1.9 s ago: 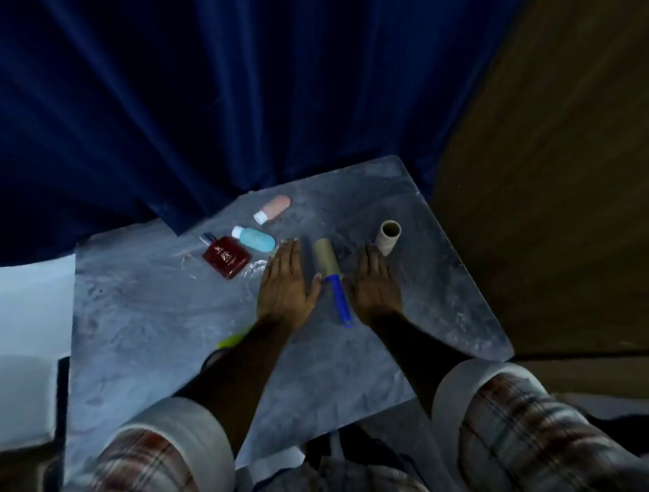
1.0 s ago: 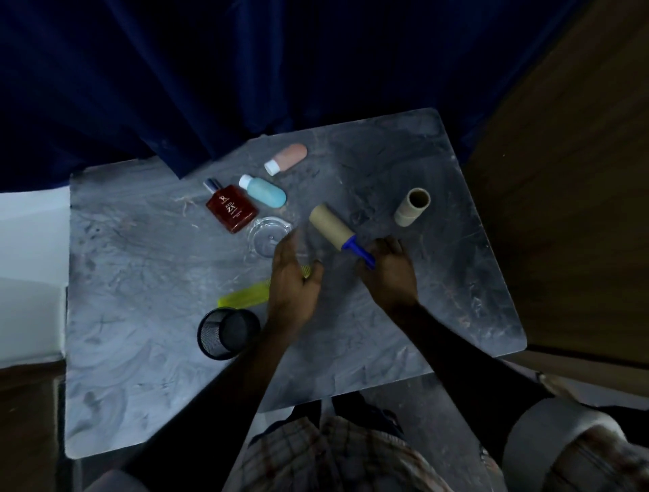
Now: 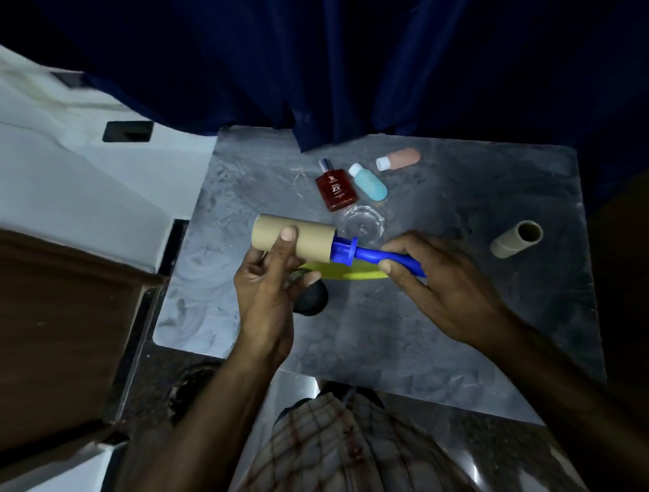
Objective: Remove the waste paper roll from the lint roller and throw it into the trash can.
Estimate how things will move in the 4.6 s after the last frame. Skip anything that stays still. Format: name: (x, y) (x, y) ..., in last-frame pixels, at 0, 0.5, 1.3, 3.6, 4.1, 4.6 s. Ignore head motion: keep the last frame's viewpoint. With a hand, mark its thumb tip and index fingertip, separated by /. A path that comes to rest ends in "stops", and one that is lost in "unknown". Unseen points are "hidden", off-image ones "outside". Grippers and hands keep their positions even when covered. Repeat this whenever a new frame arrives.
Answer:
blue lint roller handle: (360, 254) (287, 260) (91, 286) hidden hidden (68, 333)
plain brown cardboard roll: (294, 238) (211, 290) (73, 343) (175, 409) hidden hidden
left hand: (288, 233)/(292, 231) (204, 299)/(190, 279) (13, 354)/(53, 339) unknown
right hand: (385, 266)/(385, 260) (322, 245)/(312, 250) (113, 262)/(97, 251) unknown

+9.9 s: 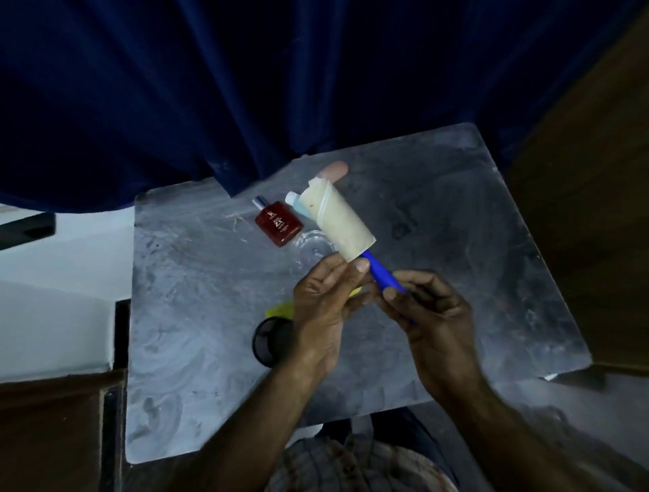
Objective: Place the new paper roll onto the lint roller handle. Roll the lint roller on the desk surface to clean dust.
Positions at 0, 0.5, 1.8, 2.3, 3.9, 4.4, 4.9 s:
blue lint roller handle: (373, 264) (391, 256) (419, 238) (465, 231) (429, 235) (450, 234) (471, 234)
pale paper roll with white stripe: (339, 219) (366, 223) (411, 211) (461, 203) (422, 207) (447, 206) (471, 205)
left hand: (367, 261)/(363, 254) (391, 255)/(384, 246) (381, 260)/(352, 209) (380, 261)/(355, 210) (382, 261)/(354, 210) stops
right hand: (390, 294)/(394, 279) (390, 267)/(401, 271) (416, 246)/(423, 249) (460, 238)/(468, 244) (428, 242)/(435, 245) unknown

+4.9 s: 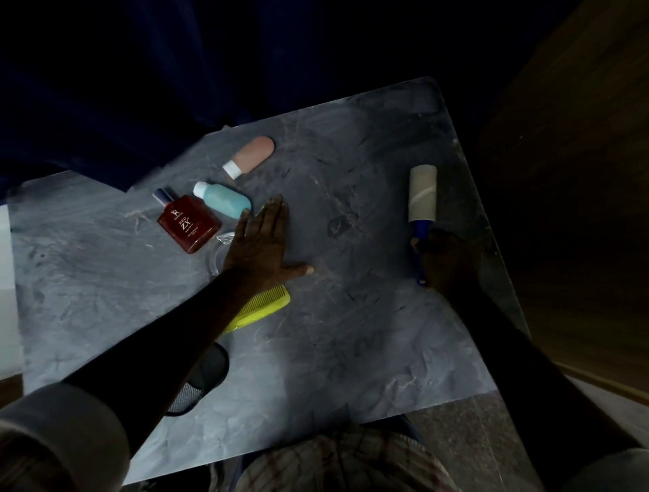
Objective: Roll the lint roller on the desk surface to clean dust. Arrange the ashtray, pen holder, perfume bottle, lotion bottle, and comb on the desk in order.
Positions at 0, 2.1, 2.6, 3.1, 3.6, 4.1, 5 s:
blue lint roller handle: (422, 228) (405, 226) (327, 246) (321, 249) stops
pale paper roll with white stripe: (423, 193) (403, 192) (313, 214) (308, 215) stops
clear glass ashtray: (220, 255) (220, 255) (220, 255) (220, 255) (220, 255) (220, 255) (170, 272)
left hand: (314, 267)/(279, 206) (312, 268)/(278, 203) (310, 268)/(278, 202) (308, 268)/(279, 202) (313, 265)/(279, 200) (205, 276)/(189, 264) (156, 278)/(145, 290)
right hand: (417, 242)/(425, 240) (399, 238)/(410, 236) (328, 258)/(337, 252) (319, 260)/(333, 260) (306, 256)/(335, 262) (281, 271)/(298, 272) (199, 263)/(215, 271)

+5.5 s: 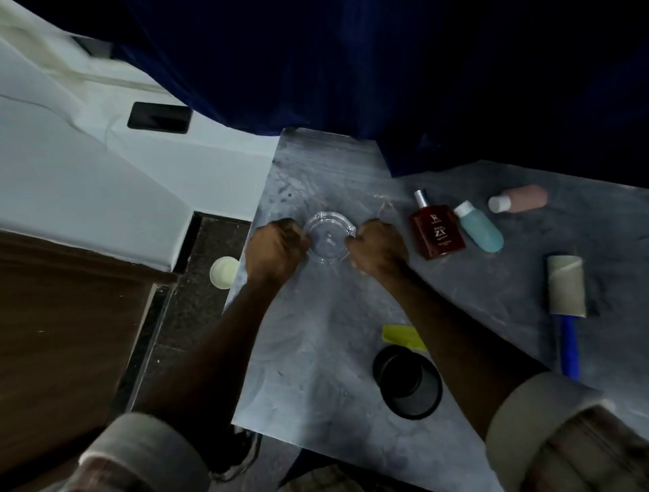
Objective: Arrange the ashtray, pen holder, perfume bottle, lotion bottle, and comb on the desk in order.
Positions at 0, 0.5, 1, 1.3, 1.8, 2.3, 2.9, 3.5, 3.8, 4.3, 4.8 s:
clear glass ashtray: (329, 236) (328, 199) stops
black mesh pen holder: (408, 381) (408, 381) (408, 381) (408, 381) (408, 381) (366, 346) (321, 245) stops
left hand: (313, 233)/(300, 244) (308, 210)/(303, 210) (312, 200)/(301, 208) (311, 196)/(304, 206) (365, 382)/(374, 329) (363, 382)/(348, 317) (334, 269)/(302, 238) (334, 268)/(300, 239) (334, 268)/(298, 236) (409, 302)/(410, 274) (429, 238)/(422, 230)
right hand: (347, 238)/(359, 244) (352, 205)/(358, 208) (353, 201)/(357, 208) (352, 191)/(363, 209) (458, 343)/(454, 350) (403, 336)/(397, 336) (347, 236)/(344, 231) (340, 235)/(336, 232) (340, 235)/(337, 232) (463, 220)/(467, 217) (454, 235)/(464, 233)

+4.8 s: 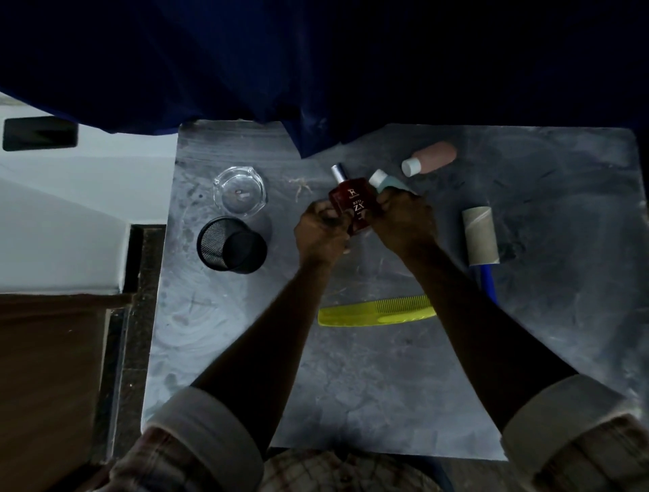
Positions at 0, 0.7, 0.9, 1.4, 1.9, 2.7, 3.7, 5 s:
dark red perfume bottle: (356, 204) (328, 189) (305, 179) (294, 172) stops
light blue lotion bottle: (391, 186) (391, 186) (391, 186) (391, 186) (391, 186) (391, 186) (384, 191) (292, 208)
left hand: (347, 215)/(339, 209) (311, 204)/(297, 191) (305, 201)/(281, 184) (300, 185)/(274, 173) (299, 193)/(269, 173) (320, 271)/(306, 230) (365, 213)/(367, 203) (302, 228)/(272, 202)
right hand: (367, 208)/(379, 203) (331, 204)/(346, 182) (314, 187)/(326, 166) (304, 179)/(314, 157) (305, 178)/(315, 155) (388, 233)/(386, 216) (386, 222)/(388, 199) (306, 207)/(298, 191)

